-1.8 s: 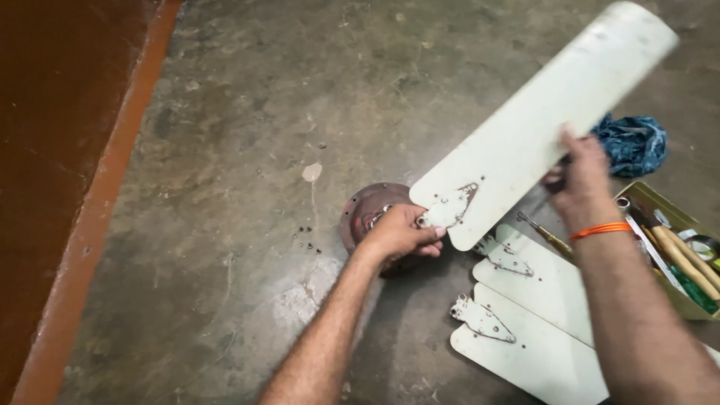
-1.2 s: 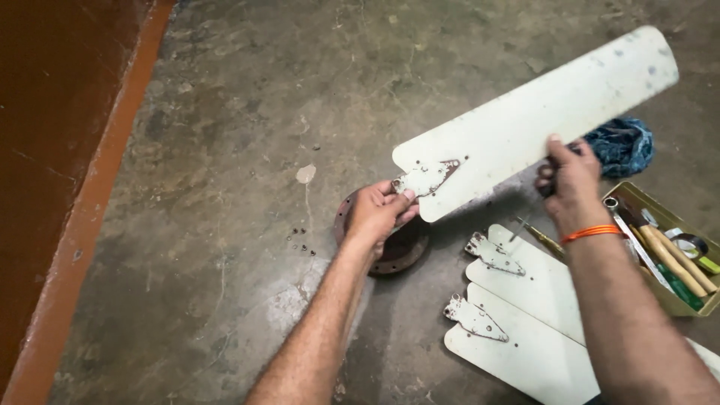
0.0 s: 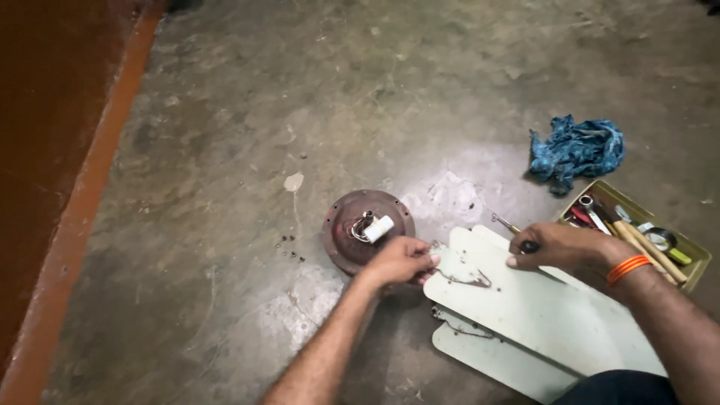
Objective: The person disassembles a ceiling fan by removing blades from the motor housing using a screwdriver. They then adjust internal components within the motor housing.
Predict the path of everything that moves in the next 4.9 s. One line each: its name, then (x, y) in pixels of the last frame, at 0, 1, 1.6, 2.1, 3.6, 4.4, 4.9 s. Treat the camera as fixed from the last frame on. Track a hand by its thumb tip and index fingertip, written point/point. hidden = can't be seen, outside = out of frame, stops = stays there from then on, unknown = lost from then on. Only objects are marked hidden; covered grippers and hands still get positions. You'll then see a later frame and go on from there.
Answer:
white fan blade: (546, 317) (565, 309) (556, 320) (489, 315) stops
white fan blade: (523, 369) (527, 365) (519, 375) (516, 373) (503, 372) stops
black-handled screwdriver: (529, 246) (547, 254) (528, 264) (531, 235) (423, 194) (416, 194) (387, 196)
left hand: (435, 259)/(436, 266) (453, 316)/(450, 318) (448, 328)/(433, 326) (451, 311)/(441, 312) (388, 264)/(377, 260) (369, 254)/(361, 255) (360, 203)/(361, 195)
right hand: (506, 263)/(508, 254) (528, 270)/(529, 263) (514, 283)/(525, 285) (518, 260)/(525, 237) (407, 196)/(410, 190) (403, 198)/(406, 197) (366, 202)/(365, 199)

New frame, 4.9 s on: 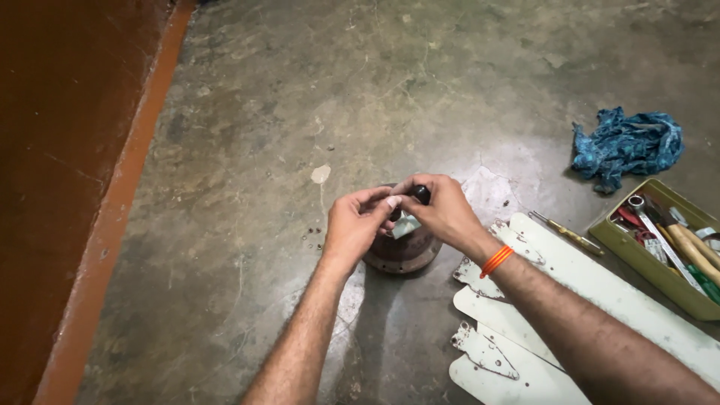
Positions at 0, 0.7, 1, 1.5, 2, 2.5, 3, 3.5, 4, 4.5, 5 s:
round maroon fan motor housing: (399, 236) (399, 236) (399, 236) (399, 236) (399, 236) (405, 222) stops
black-handled screwdriver: (421, 195) (428, 194) (436, 189) (438, 188) (454, 204) (463, 213) (462, 234) (453, 228) (451, 225) stops
left hand: (391, 201)/(393, 193) (324, 214)/(323, 214) (309, 241)/(304, 236) (305, 253)/(307, 236) (350, 229)/(340, 207) (384, 245)/(359, 204) (397, 260)/(361, 206) (380, 230)/(374, 210) (410, 233)/(396, 195) (409, 226)/(377, 193) (394, 215)/(387, 206)
right hand: (398, 200)/(397, 196) (401, 196)/(402, 196) (408, 192)/(411, 191) (409, 192)/(412, 189) (433, 212)/(437, 187) (454, 227)/(450, 204) (450, 246)/(446, 221) (439, 242)/(432, 214) (438, 237)/(432, 214) (438, 237)/(432, 214) (432, 233)/(426, 205)

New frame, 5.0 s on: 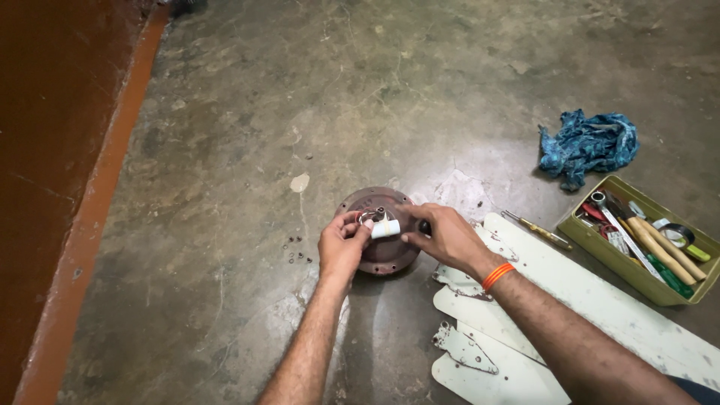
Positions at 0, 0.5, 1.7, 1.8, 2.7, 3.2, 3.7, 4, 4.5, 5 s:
black-handled screwdriver: (425, 227) (447, 225) (429, 254) (429, 257) (419, 249) stops
left hand: (369, 224)/(363, 215) (374, 225)/(364, 208) (382, 235)/(373, 208) stops
right hand: (406, 240)/(400, 212) (419, 201)/(415, 188) (436, 263)/(433, 248) (433, 267)/(430, 253) (424, 257)/(416, 253) (424, 255)/(417, 253) (424, 254)/(417, 251) (423, 256)/(413, 251) stops

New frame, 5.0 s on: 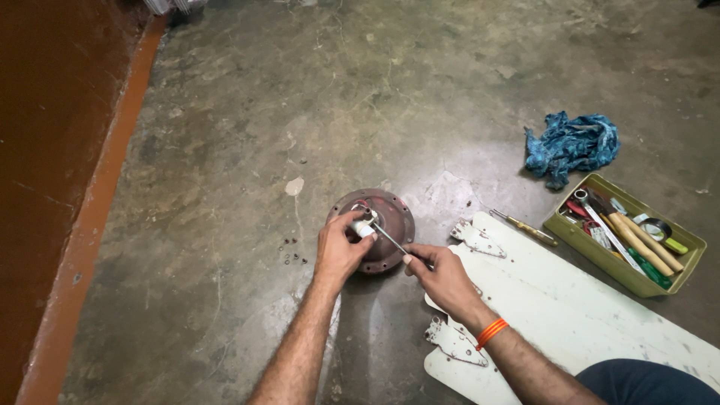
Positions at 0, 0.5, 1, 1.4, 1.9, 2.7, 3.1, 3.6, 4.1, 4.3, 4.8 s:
black-handled screwdriver: (408, 254) (412, 255) (414, 250) (414, 248) (415, 252) (413, 288) (396, 307) (394, 323) stops
yellow tester screwdriver: (523, 227) (523, 227) (523, 227) (523, 227) (523, 227) (523, 227) (523, 227) (523, 227) (523, 227) (523, 227) (492, 212)
right hand: (406, 259)/(403, 249) (406, 261)/(406, 247) (411, 257)/(413, 247) (415, 252)/(413, 247) (411, 267)/(413, 249) (406, 289)/(414, 257) (384, 314)/(390, 290) (383, 324)/(391, 309) (443, 229)/(447, 224) (487, 217)/(481, 205) (506, 219)/(495, 208)

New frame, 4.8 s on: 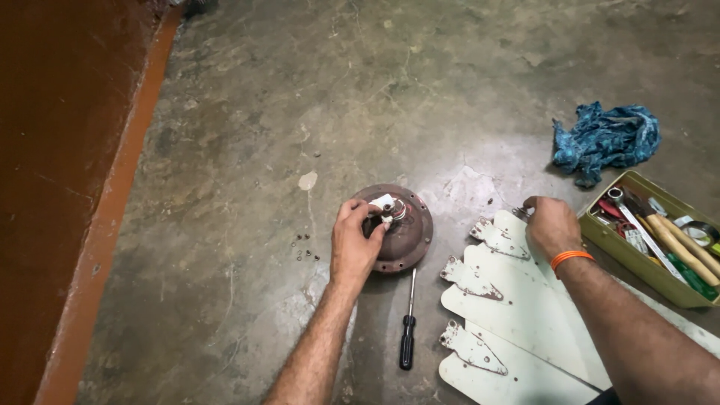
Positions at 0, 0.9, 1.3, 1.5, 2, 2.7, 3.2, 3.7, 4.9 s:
round maroon fan motor housing: (389, 228) (392, 229) (393, 228) (395, 227) (394, 228) (394, 228) (392, 231) (412, 240) (414, 241)
yellow tester screwdriver: (526, 214) (461, 244) (438, 247) (442, 261) (432, 251) (444, 245) (443, 242) (467, 234) (447, 233)
left hand: (386, 225)/(377, 211) (386, 224)/(382, 202) (386, 224)/(382, 200) (386, 222)/(382, 200) (391, 220)/(383, 201) (390, 213)/(385, 201) (375, 205)/(370, 196) (386, 207)/(384, 204) (397, 207)/(395, 204)
right hand: (536, 217)/(525, 206) (435, 202)/(427, 191) (415, 236)/(405, 229) (414, 245)/(403, 228) (410, 243)/(401, 229) (419, 243)/(426, 237) (415, 240)/(428, 237) (441, 242)/(446, 251) (440, 250)/(423, 223)

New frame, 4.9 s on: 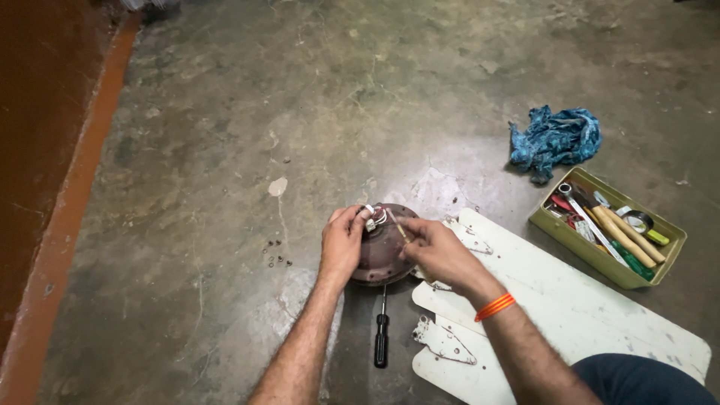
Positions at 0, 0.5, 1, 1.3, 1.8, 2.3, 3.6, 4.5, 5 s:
yellow tester screwdriver: (402, 233) (394, 240) (398, 244) (393, 239) (391, 241) (386, 233) (392, 241) (387, 236) (407, 244)
right hand: (407, 251)/(390, 226) (399, 249)/(395, 235) (398, 245)/(394, 232) (397, 243)/(391, 236) (395, 245)/(389, 238) (395, 249)/(385, 235) (397, 240)/(396, 236) (392, 245)/(389, 233) (404, 249)/(402, 232)

